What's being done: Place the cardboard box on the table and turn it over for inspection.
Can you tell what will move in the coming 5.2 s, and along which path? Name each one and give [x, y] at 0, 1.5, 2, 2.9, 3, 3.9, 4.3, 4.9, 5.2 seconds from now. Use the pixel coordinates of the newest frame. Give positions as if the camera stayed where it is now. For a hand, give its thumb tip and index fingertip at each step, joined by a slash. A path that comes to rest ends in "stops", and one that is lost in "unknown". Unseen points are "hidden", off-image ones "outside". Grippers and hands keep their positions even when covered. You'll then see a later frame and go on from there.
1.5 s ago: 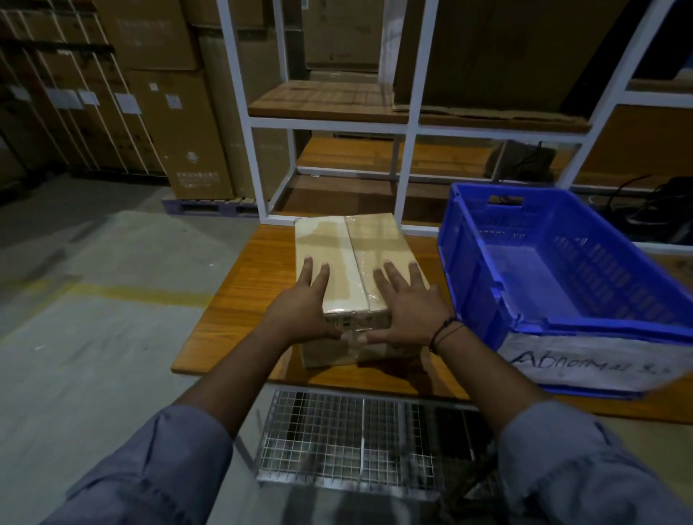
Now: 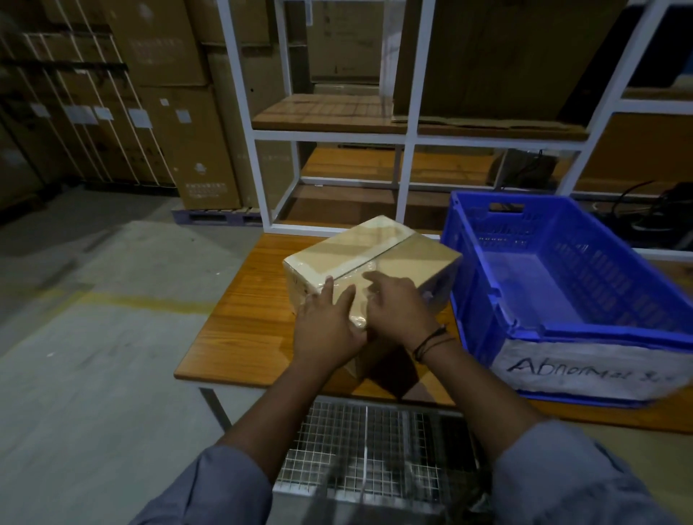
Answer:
taped cardboard box: [370, 281] [363, 281] [362, 281] [353, 288] [358, 290] [364, 266] [363, 291] [357, 310] [357, 310]
left hand: [373, 329]/[351, 283] [347, 326]/[341, 273] [347, 327]/[341, 273] [387, 344]/[358, 281] [376, 348]/[359, 283] [296, 271]/[271, 240] [311, 273]/[281, 238] [334, 285]/[321, 262] [334, 286]/[320, 262]
right hand: [368, 300]/[363, 278] [364, 329]/[381, 267] [385, 332]/[385, 272] [379, 307]/[381, 281] [392, 295]/[400, 269] [449, 253]/[455, 241] [416, 259]/[445, 232] [343, 291]/[354, 269] [345, 296]/[354, 271]

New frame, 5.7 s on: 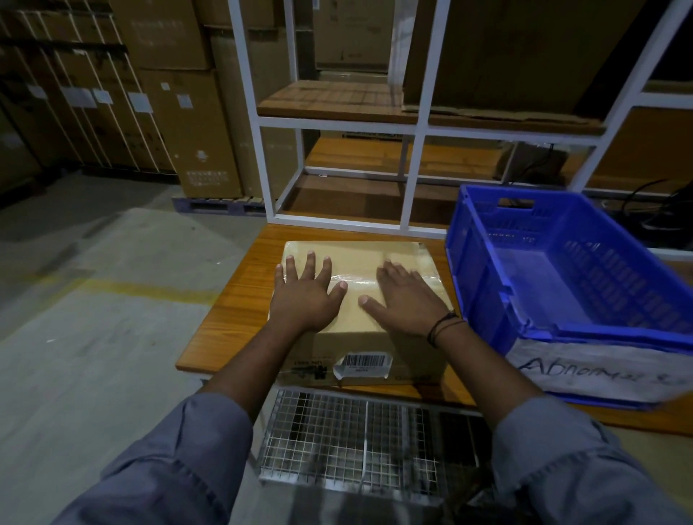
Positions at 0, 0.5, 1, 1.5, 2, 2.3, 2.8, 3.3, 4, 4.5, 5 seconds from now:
taped cardboard box: [361, 305] [358, 292] [374, 287] [397, 277] [403, 278] [404, 273] [405, 262] [407, 253] [406, 248] [408, 243] [395, 258]
left hand: [345, 281]/[327, 255] [369, 300]/[367, 276] [431, 356]/[391, 278] [362, 315]/[375, 273] [386, 321]/[377, 262] [395, 312]/[381, 254] [397, 296]/[384, 244] [398, 281]/[386, 232] [400, 273]/[388, 225] [391, 274]/[381, 228] [345, 320]/[340, 274]
right hand: [362, 299]/[377, 266] [363, 319]/[377, 272] [396, 280]/[402, 264] [408, 284]/[442, 280] [406, 321]/[424, 264] [412, 309]/[427, 259] [414, 293]/[429, 246] [413, 279]/[428, 235] [414, 271]/[428, 228] [421, 269]/[440, 233] [379, 302]/[394, 268]

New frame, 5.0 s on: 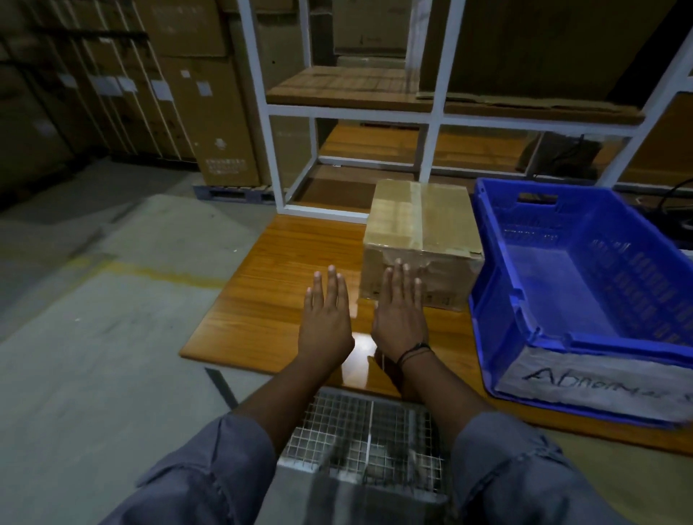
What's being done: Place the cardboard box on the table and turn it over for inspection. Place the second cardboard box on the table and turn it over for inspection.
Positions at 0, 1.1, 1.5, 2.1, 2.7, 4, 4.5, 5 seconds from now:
taped PICO cardboard box: hidden outside outside outside outside [323, 335] [361, 320] [364, 330]
left hand: [337, 320]/[333, 273] outside outside outside outside [292, 287]/[275, 272] [320, 307]/[297, 280] [309, 286]/[287, 277]
right hand: [374, 302]/[389, 267] outside/[22, 519] outside outside outside/[30, 394] [267, 360]/[296, 289] [359, 364]/[378, 296] [381, 349]/[418, 300]

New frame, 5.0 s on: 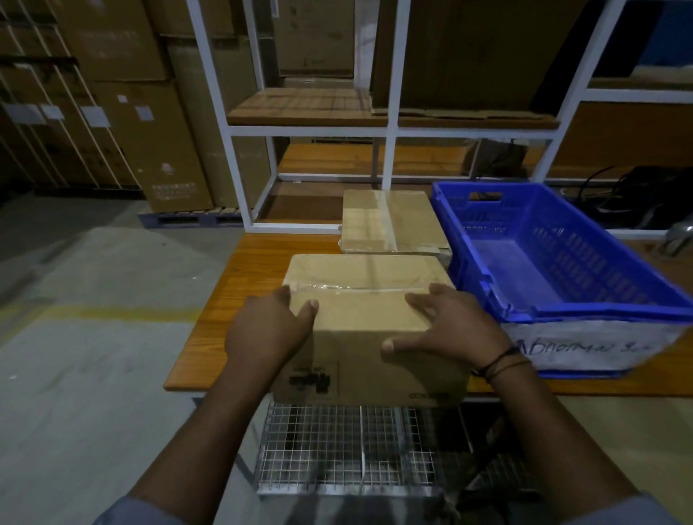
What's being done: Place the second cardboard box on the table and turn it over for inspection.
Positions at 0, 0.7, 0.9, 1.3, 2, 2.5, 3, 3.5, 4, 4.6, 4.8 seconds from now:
taped PICO cardboard box: [368, 325] [371, 289] [372, 290] [369, 330] [368, 313] [377, 323] [376, 302] [385, 311] [390, 318] [357, 317] [335, 330]
left hand: [311, 291]/[285, 286] [327, 275]/[282, 237] [320, 277]/[276, 243] [286, 273]/[270, 243] [330, 331]/[287, 286] [310, 284]/[283, 248] [337, 298]/[288, 246] [341, 337]/[295, 265] [339, 329]/[305, 284] [314, 359]/[297, 367] [281, 363]/[291, 371]
right hand: [387, 339]/[410, 293] [424, 275]/[429, 248] [414, 288]/[431, 248] [446, 266]/[455, 247] [396, 337]/[431, 281] [436, 277]/[448, 254] [425, 283]/[434, 250] [424, 333]/[435, 262] [434, 323]/[459, 279] [426, 285]/[446, 255] [416, 281]/[425, 287]

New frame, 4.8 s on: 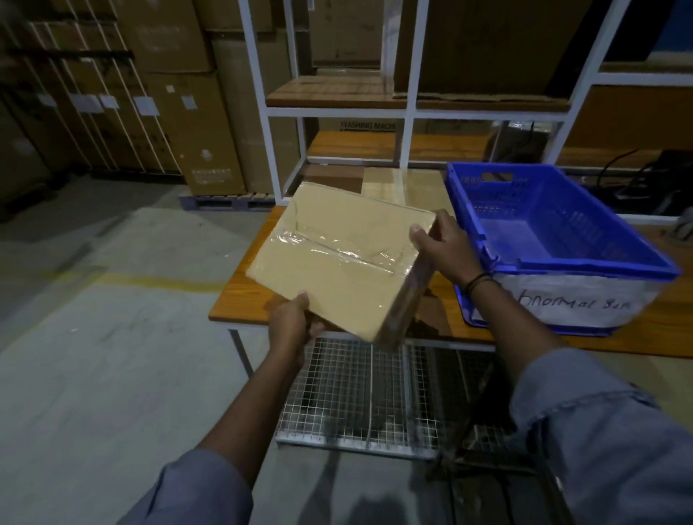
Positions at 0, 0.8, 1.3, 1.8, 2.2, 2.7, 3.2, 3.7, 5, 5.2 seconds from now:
taped PICO cardboard box: [344, 262] [326, 303] [320, 264] [329, 261] [335, 243] [352, 300] [348, 292] [354, 293] [356, 276] [354, 276]
left hand: [301, 291]/[309, 300] [270, 306]/[275, 285] [247, 283]/[244, 264] [214, 233]/[256, 249] [258, 246]/[253, 239] [272, 291]/[282, 267] [281, 270]/[285, 265] [310, 278]/[296, 259] [332, 260]/[322, 238] [332, 260]/[320, 238]
right hand: [411, 226]/[420, 234] [372, 291]/[379, 287] [381, 286]/[391, 262] [431, 226]/[407, 255] [422, 245]/[409, 232] [383, 315]/[369, 250] [305, 334]/[332, 280] [314, 302]/[335, 281] [338, 266]/[361, 246] [340, 268]/[360, 246]

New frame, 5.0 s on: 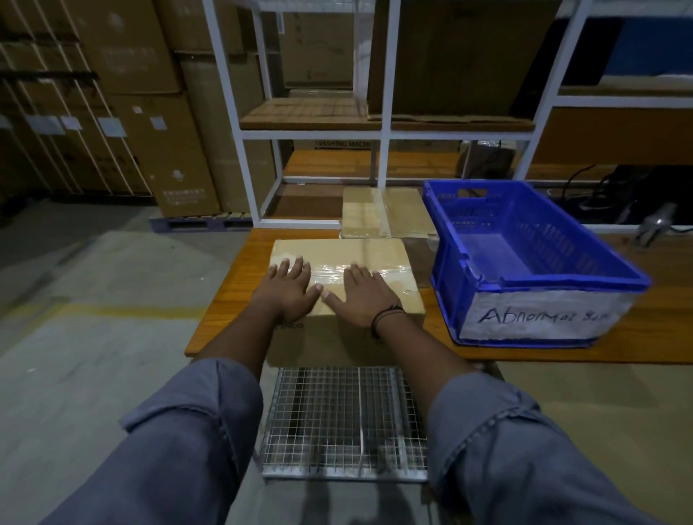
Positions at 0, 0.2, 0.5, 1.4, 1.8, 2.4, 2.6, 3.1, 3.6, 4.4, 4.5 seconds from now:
taped PICO cardboard box: [343, 298] [341, 298] [342, 295] [349, 299] [344, 302] [349, 262] [350, 258] [349, 259] [349, 260] [350, 265] [351, 266]
left hand: [319, 283]/[307, 260] [318, 284]/[304, 261] [318, 281]/[304, 259] [308, 285]/[295, 277] [274, 241]/[262, 252] [330, 235]/[304, 203] [329, 235]/[304, 203] [331, 233]/[303, 201] [331, 233]/[304, 201] [321, 245]/[271, 217] [314, 247]/[267, 219]
right hand: [325, 290]/[347, 267] [327, 291]/[346, 267] [329, 289]/[357, 264] [349, 289]/[384, 265] [387, 247]/[411, 241] [341, 243]/[369, 209] [338, 242]/[366, 209] [349, 239]/[379, 206] [361, 238]/[393, 206] [391, 241]/[429, 213] [394, 240]/[433, 212]

